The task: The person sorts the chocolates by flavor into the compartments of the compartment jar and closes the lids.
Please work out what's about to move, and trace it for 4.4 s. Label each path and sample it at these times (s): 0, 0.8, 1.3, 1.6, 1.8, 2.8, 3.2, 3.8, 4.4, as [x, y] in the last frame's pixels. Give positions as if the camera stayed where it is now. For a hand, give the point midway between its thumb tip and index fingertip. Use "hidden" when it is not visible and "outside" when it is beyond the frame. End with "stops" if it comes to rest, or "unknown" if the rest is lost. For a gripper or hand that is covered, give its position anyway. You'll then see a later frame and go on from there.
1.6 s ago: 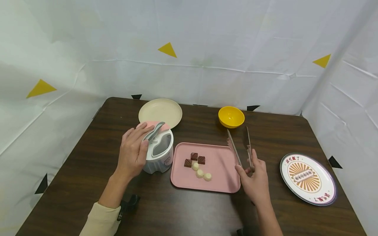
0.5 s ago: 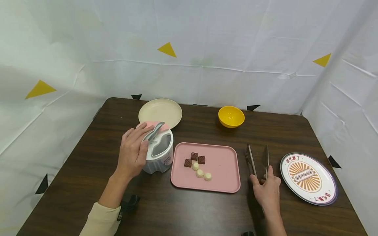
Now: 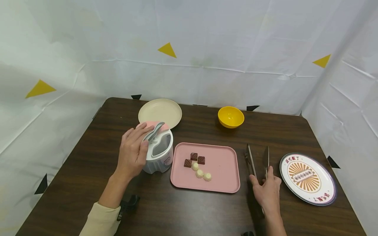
right hand: [261, 169] [228, 152] [181, 142] [170, 133] [166, 131] [170, 140] [170, 140] [170, 140] [158, 157]

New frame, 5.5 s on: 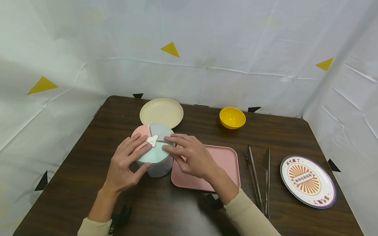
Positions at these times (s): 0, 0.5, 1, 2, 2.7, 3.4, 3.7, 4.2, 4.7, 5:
metal tongs: [262, 180] [262, 180] [262, 180] [262, 180] [262, 180] [262, 180] [262, 176] [263, 174] [247, 166] [232, 168]
left hand: [154, 153] [155, 152] [155, 149] [153, 134] stops
right hand: [169, 150] [173, 146] [171, 144] [173, 138] [180, 137] [252, 154] [260, 166] [262, 167] [241, 161] [225, 164]

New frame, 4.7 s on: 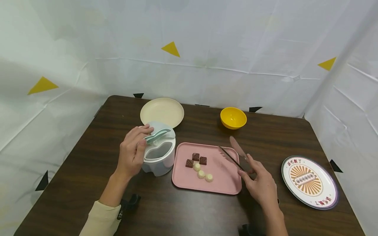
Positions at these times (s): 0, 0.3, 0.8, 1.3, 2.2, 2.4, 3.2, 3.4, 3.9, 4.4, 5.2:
metal tongs: [248, 169] [232, 171] [228, 172] [228, 172] [213, 160] [202, 160] [188, 160] [188, 160] [188, 159] [192, 157] [223, 160]
square brown chocolate: [203, 161] [203, 161] [203, 161] [204, 160] [186, 142] [172, 146] [161, 150] [160, 151] [159, 152] hidden hidden
right hand: [242, 161] [226, 165] [221, 166] [222, 165] [210, 155] [199, 156] [187, 157] [187, 157] [186, 157] [188, 156] [220, 153]

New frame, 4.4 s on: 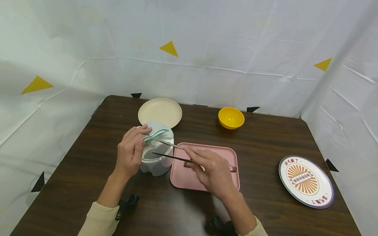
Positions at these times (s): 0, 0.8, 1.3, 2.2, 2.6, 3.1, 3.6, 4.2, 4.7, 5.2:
metal tongs: [192, 157] [223, 159] [220, 164] [217, 165] [218, 165] [222, 161] [211, 156] [191, 161] [188, 161] [195, 161]
square brown chocolate: [194, 157] [194, 157] [194, 157] [194, 157] [195, 155] [199, 147] [185, 140] [161, 149] [158, 150] hidden
right hand: [187, 156] [218, 153] [216, 160] [214, 161] [216, 161] [219, 158] [212, 156] [192, 161] [190, 161] [195, 160]

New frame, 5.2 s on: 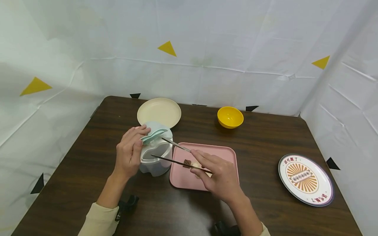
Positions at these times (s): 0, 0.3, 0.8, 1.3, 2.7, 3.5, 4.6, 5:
metal tongs: [194, 161] [210, 155] [213, 164] [209, 169] [209, 157] [186, 159] [188, 162] [206, 161]
square brown chocolate: [187, 164] [187, 164] [187, 164] [187, 163] [181, 143] [159, 150] hidden hidden
right hand: [194, 159] [209, 154] [212, 162] [206, 165] [208, 157] [188, 160] [190, 161] [205, 159]

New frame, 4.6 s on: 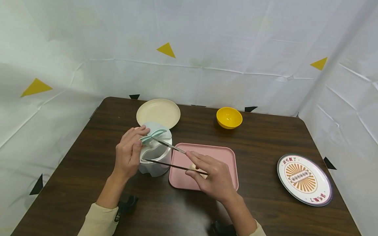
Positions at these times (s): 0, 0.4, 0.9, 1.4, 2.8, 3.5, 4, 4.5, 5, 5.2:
metal tongs: [187, 162] [205, 161] [225, 166] [245, 172] [255, 179] stops
right hand: [189, 161] [204, 159] [224, 160] [244, 164] [257, 170] [258, 169] [217, 149] [172, 141] [168, 142] [168, 142]

